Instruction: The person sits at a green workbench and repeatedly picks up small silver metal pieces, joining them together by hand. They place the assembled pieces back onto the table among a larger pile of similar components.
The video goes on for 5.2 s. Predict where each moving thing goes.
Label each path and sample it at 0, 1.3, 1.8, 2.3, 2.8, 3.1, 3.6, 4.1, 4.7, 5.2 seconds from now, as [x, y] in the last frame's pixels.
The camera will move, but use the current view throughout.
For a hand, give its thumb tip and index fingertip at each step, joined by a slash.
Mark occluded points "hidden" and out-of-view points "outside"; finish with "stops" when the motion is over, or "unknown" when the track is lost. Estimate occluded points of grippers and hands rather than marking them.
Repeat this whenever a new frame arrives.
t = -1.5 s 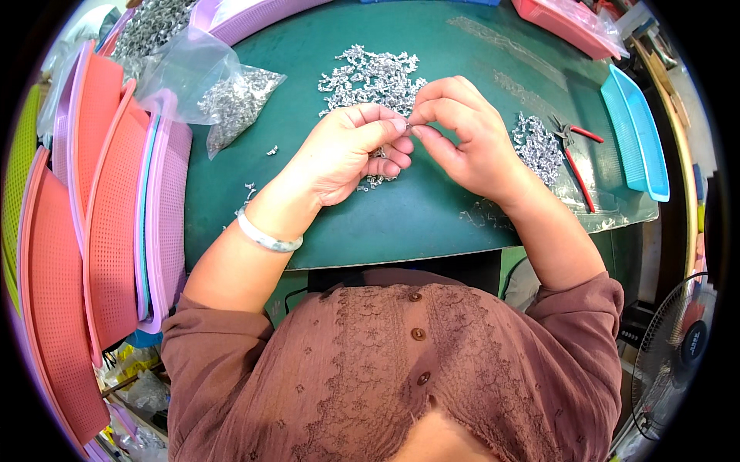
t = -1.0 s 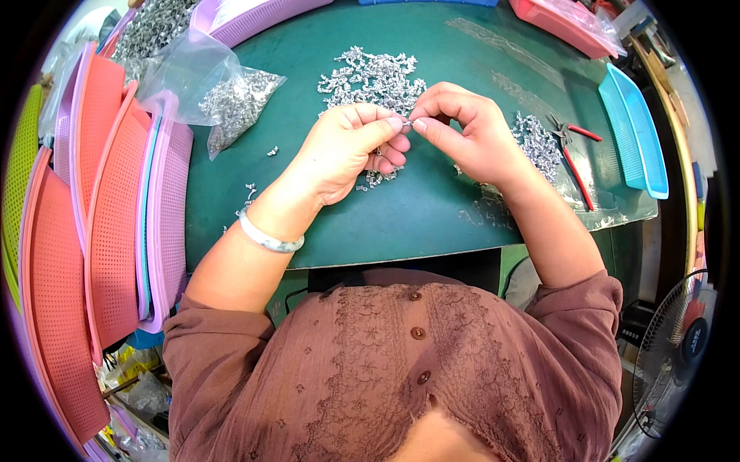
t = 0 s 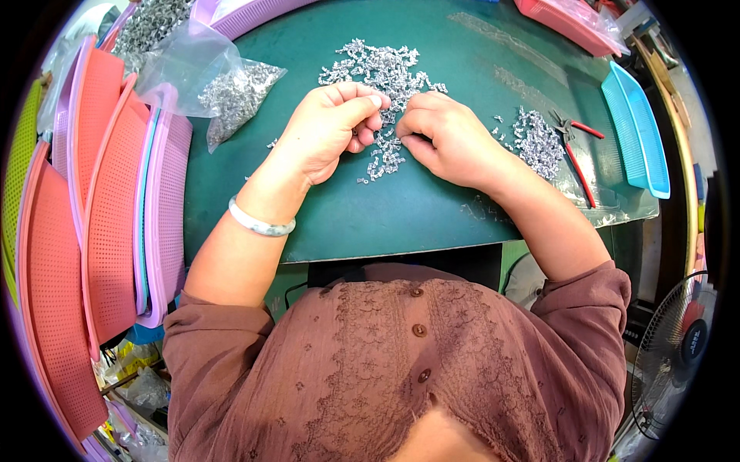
small silver metal piece: hidden hidden hidden hidden [403, 130] [406, 131] [406, 123] [408, 115] [409, 116] [426, 143]
left hand: [377, 98]/[387, 104] [381, 102]/[391, 109] [379, 99]/[390, 105] [378, 98]/[388, 105] [388, 109]/[393, 118] [399, 125]/[398, 134] [403, 117]/[402, 124] [400, 114]/[405, 117] [401, 113]/[405, 124] [392, 113]/[399, 120]
right hand: [410, 139]/[410, 136] [428, 141]/[431, 136] [421, 149]/[427, 143] [410, 140]/[412, 136] [414, 130]/[413, 128] [415, 129]/[414, 126] [415, 125]/[413, 124] [420, 119]/[414, 114] [418, 122]/[415, 117] [444, 139]/[438, 135]

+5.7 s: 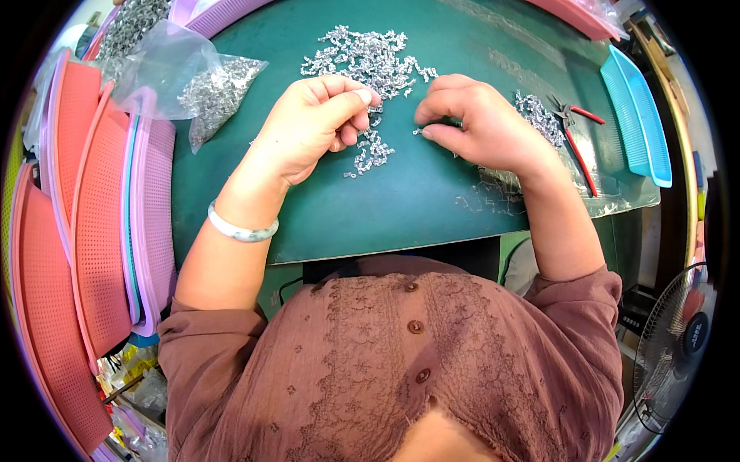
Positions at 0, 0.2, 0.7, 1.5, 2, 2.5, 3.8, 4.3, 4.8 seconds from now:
small silver metal piece: hidden hidden [389, 149] [394, 118] [395, 118] hidden hidden hidden hidden
small silver metal piece: hidden hidden hidden hidden hidden [389, 147] [396, 116] [397, 116] hidden
left hand: [365, 93]/[378, 102] [361, 90]/[374, 98] [363, 90]/[375, 96] [388, 119]/[389, 125] [384, 121]/[390, 122] [364, 98]/[372, 99] [389, 124]/[391, 123] [389, 123]/[391, 120] [348, 95]/[366, 87]
right hand: [436, 128]/[429, 123] [447, 131]/[443, 127] [404, 145]/[405, 140] [407, 123]/[405, 115] [410, 122]/[407, 114] [403, 143]/[400, 136] [408, 117]/[407, 112] [410, 118]/[404, 111] [395, 147]/[392, 141]

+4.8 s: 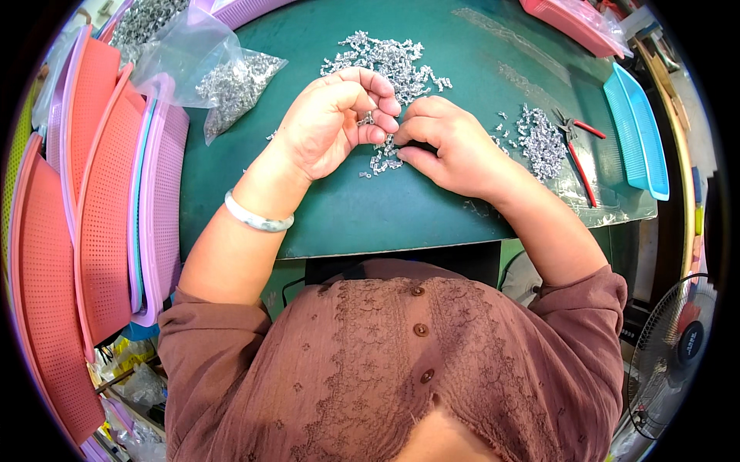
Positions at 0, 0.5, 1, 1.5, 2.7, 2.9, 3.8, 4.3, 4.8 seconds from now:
small silver metal piece: hidden hidden hidden hidden hidden hidden hidden [398, 159] [412, 126]
left hand: [369, 97]/[386, 91] [399, 112]/[401, 120] [403, 123]/[406, 125] [402, 123]/[406, 119] [402, 125]/[404, 131] [402, 128]/[406, 131] [408, 133]/[404, 129] [374, 102]/[385, 92] [400, 122]/[401, 132]
right hand: [409, 151]/[407, 145] [425, 126]/[428, 118] [423, 123]/[425, 114] [425, 122]/[425, 115] [425, 127]/[426, 120] [426, 127]/[426, 119] [427, 129]/[425, 116] [412, 159]/[407, 152] [423, 131]/[426, 123]

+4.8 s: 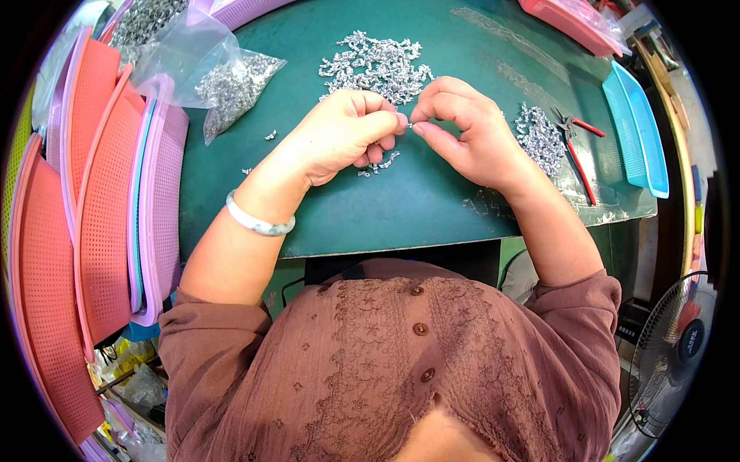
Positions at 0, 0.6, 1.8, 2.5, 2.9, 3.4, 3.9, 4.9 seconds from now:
small silver metal piece: hidden hidden hidden [412, 118] [412, 117] [410, 119] [412, 121] [423, 141]
left hand: [399, 121]/[400, 131] [402, 122]/[404, 127] [383, 100]/[392, 99] [406, 121]/[405, 129] [405, 122]/[405, 129] [401, 126]/[405, 125] [402, 122]/[406, 126] [398, 116]/[400, 121]
right hand: [422, 130]/[425, 122] [420, 130]/[424, 120] [409, 157]/[405, 150] [425, 122]/[430, 115] [423, 124]/[425, 114] [423, 124]/[423, 116] [425, 125]/[423, 117] [445, 135]/[439, 131]

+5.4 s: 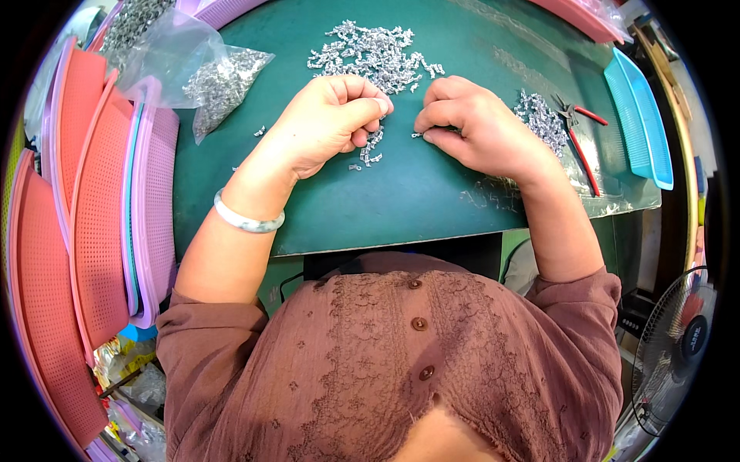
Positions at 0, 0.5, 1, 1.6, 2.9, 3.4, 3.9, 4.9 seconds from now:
handful of small silver metal parts: hidden hidden hidden [370, 134] hidden hidden [366, 133] [355, 117]
small silver metal piece: [416, 135] [416, 130] [410, 119] [404, 111] hidden hidden hidden hidden
left hand: [386, 103]/[391, 109] [389, 107]/[393, 113] [404, 116]/[401, 123] [397, 103]/[402, 120] [400, 119]/[398, 125] [396, 107]/[398, 120] [393, 102]/[397, 120] [376, 89]/[386, 92]
right hand: [437, 133]/[428, 127] [430, 130]/[425, 124] [419, 118]/[416, 116] [419, 114]/[419, 110] [418, 122]/[420, 116] [418, 121]/[418, 112] [415, 119]/[418, 111] [417, 138]/[417, 133]

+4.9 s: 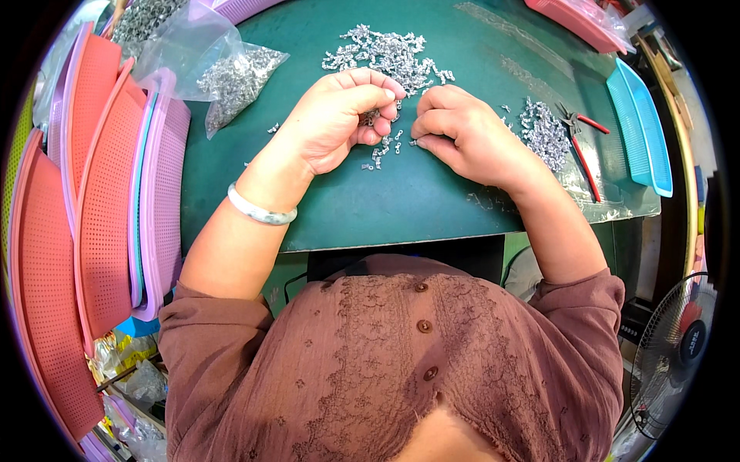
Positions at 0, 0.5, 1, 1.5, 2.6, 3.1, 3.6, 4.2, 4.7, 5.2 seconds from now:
handful of small silver metal parts: [369, 118] [381, 142] hidden hidden hidden hidden hidden [368, 111] hidden hidden
small silver metal piece: [413, 142] [417, 121] [416, 116] [416, 116] hidden hidden hidden hidden hidden hidden
small silver metal piece: hidden hidden hidden hidden hidden hidden hidden [398, 151] [416, 117] [416, 113]
left hand: [390, 92]/[399, 95] [411, 115]/[410, 130] [410, 116]/[409, 122] [411, 121]/[412, 120] [407, 110]/[408, 119] [408, 121]/[408, 116] [410, 123]/[407, 116] [378, 91]/[392, 83] [409, 114]/[408, 124] [409, 116]/[409, 119]
right hand: [427, 141]/[427, 136] [429, 125]/[433, 117] [427, 125]/[431, 115] [429, 123]/[431, 114] stops

